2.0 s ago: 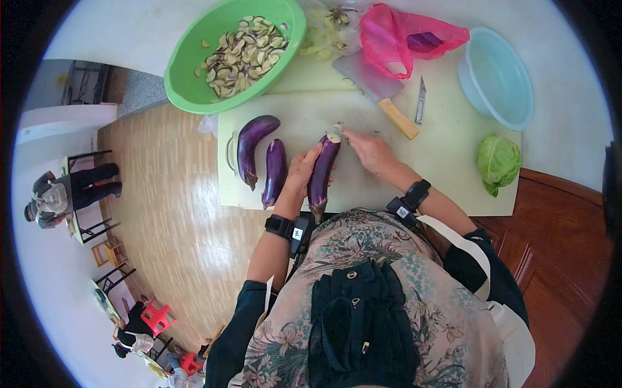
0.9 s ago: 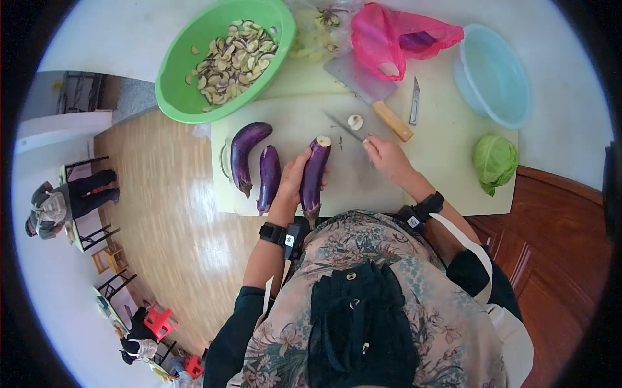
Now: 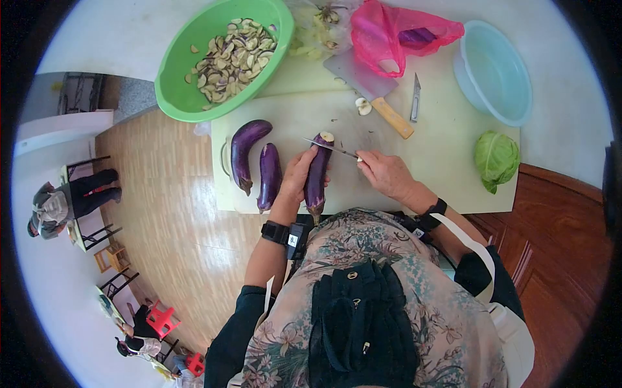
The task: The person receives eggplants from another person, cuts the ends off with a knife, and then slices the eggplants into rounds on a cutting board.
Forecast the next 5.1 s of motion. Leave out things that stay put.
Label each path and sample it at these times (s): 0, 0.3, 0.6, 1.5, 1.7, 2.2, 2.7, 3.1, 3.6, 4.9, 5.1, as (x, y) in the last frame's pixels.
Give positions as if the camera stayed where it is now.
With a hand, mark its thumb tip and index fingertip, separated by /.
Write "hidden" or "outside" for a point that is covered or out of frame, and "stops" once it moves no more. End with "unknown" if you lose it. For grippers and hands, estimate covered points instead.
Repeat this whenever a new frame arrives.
small kitchen knife: (340, 150) (341, 151) (337, 150) (336, 151) (326, 146) (322, 144) (323, 141) (323, 140) (325, 139) (345, 153) (344, 154)
right hand: (360, 166)/(362, 156) (363, 168)/(363, 157) (358, 165)/(362, 158) (356, 168)/(361, 163) (347, 163)/(352, 157) (341, 159)/(343, 150) (343, 158)/(346, 150) (342, 156)/(346, 148) (343, 153)/(349, 147) (364, 169)/(365, 158) (364, 171)/(366, 160)

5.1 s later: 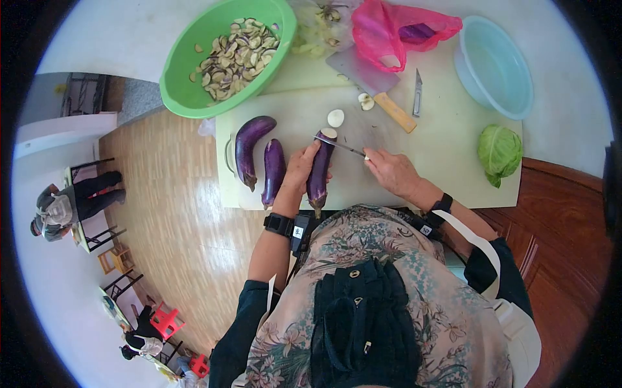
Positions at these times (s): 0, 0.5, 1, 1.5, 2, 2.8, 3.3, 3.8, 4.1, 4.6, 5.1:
small kitchen knife: (347, 147) (338, 144) (339, 144) (335, 143) (331, 141) (334, 140) (335, 137) (333, 129) (335, 128) (331, 128) (343, 134)
right hand: (367, 164)/(369, 154) (359, 161)/(362, 153) (360, 161)/(360, 151) (355, 160)/(355, 150) (351, 156)/(355, 148) (353, 154)/(358, 149) (353, 151)/(355, 143) (349, 141)/(348, 132) (351, 142)/(350, 133) (347, 142)/(347, 134) (358, 147)/(356, 138)

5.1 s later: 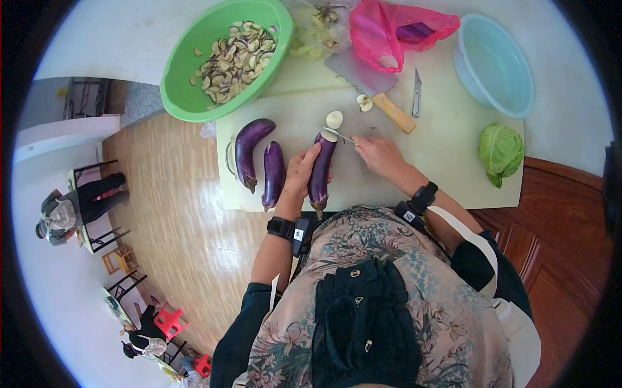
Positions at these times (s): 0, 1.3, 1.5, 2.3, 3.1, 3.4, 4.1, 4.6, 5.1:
small kitchen knife: (342, 136) (341, 144) (343, 143) (343, 145) (329, 135) (343, 142) (345, 148) (341, 145) (330, 138)
round eggplant slice: (331, 132) (352, 120) stops
round eggplant slice: hidden hidden hidden hidden hidden (331, 133) (343, 123) stops
left hand: (317, 143)/(325, 154) (315, 149)/(306, 136) (327, 154)/(306, 135) (333, 162)/(317, 138) stops
right hand: (357, 149)/(354, 140) (362, 160)/(360, 148) (363, 160)/(360, 147) (366, 165)/(363, 152) (357, 154)/(348, 139) (365, 160)/(362, 147) (364, 165)/(362, 153) (363, 163)/(359, 151) (352, 156)/(347, 143)

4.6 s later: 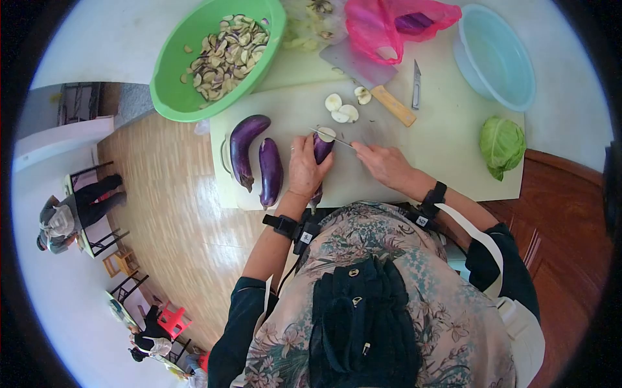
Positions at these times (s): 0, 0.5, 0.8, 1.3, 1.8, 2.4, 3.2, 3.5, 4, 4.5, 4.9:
small kitchen knife: (338, 140) (327, 133) (331, 134) (354, 137) (340, 145) (333, 140) (347, 143) (354, 140) (339, 146) (333, 143) (329, 139)
round eggplant slice: hidden hidden (329, 131) (344, 125) (343, 126) (343, 126) (343, 126) hidden hidden hidden hidden
round eggplant slice: hidden hidden hidden hidden hidden hidden (335, 136) (351, 121) stops
right hand: (362, 157)/(357, 145) (349, 150)/(344, 137) (351, 151)/(346, 138) (368, 155)/(368, 144) (363, 163)/(359, 150) (350, 156)/(350, 145) (366, 160)/(364, 149) (370, 156)/(368, 146) (361, 163)/(358, 149) (355, 160)/(357, 150) (347, 156)/(347, 144)

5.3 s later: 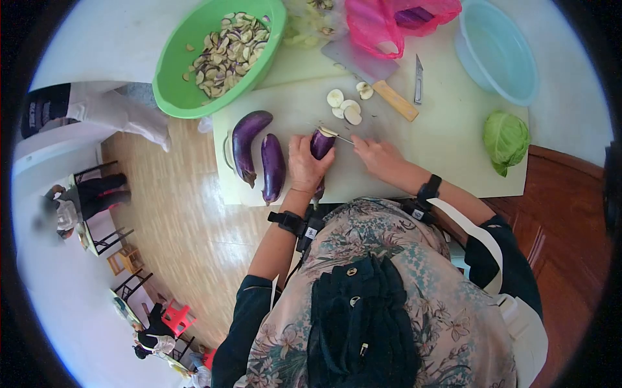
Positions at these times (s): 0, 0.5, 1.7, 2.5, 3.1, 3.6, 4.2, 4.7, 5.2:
small kitchen knife: (341, 138) (348, 136) (331, 137) (345, 141) (353, 130) (352, 141) (346, 140) (335, 134) (336, 133)
round eggplant slice: (329, 131) (342, 121) (342, 121) (342, 121) hidden hidden hidden hidden hidden
round eggplant slice: hidden hidden hidden (331, 133) (351, 103) stops
left hand: (330, 150)/(313, 137) (332, 151)/(314, 136) (330, 150)/(314, 137) (328, 152)/(312, 134) (337, 147)/(317, 127) (338, 151)/(326, 133) stops
right hand: (358, 152)/(356, 137) (365, 153)/(362, 138) (350, 154)/(349, 140) (363, 157)/(360, 141) (371, 147)/(370, 135) (368, 157)/(369, 142) (364, 158)/(363, 142) (358, 151)/(355, 137) (350, 148)/(350, 133)

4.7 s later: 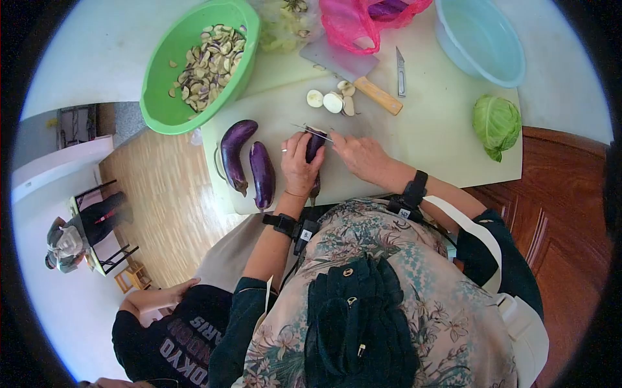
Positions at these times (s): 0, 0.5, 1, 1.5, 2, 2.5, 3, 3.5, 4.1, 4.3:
small kitchen knife: (319, 135) (321, 134) (331, 138) (336, 139) (332, 145) (316, 137) (315, 134) (336, 140) (334, 144) (335, 147)
round eggplant slice: hidden hidden (308, 138) (331, 136) stops
right hand: (344, 150)/(339, 136) (337, 148)/(334, 133) (351, 152)/(348, 139) (356, 155)/(353, 140) (355, 161)/(350, 144) (336, 150)/(335, 139) (334, 148)/(332, 134) (357, 155)/(356, 142) (351, 157)/(349, 145) (353, 160)/(352, 147)

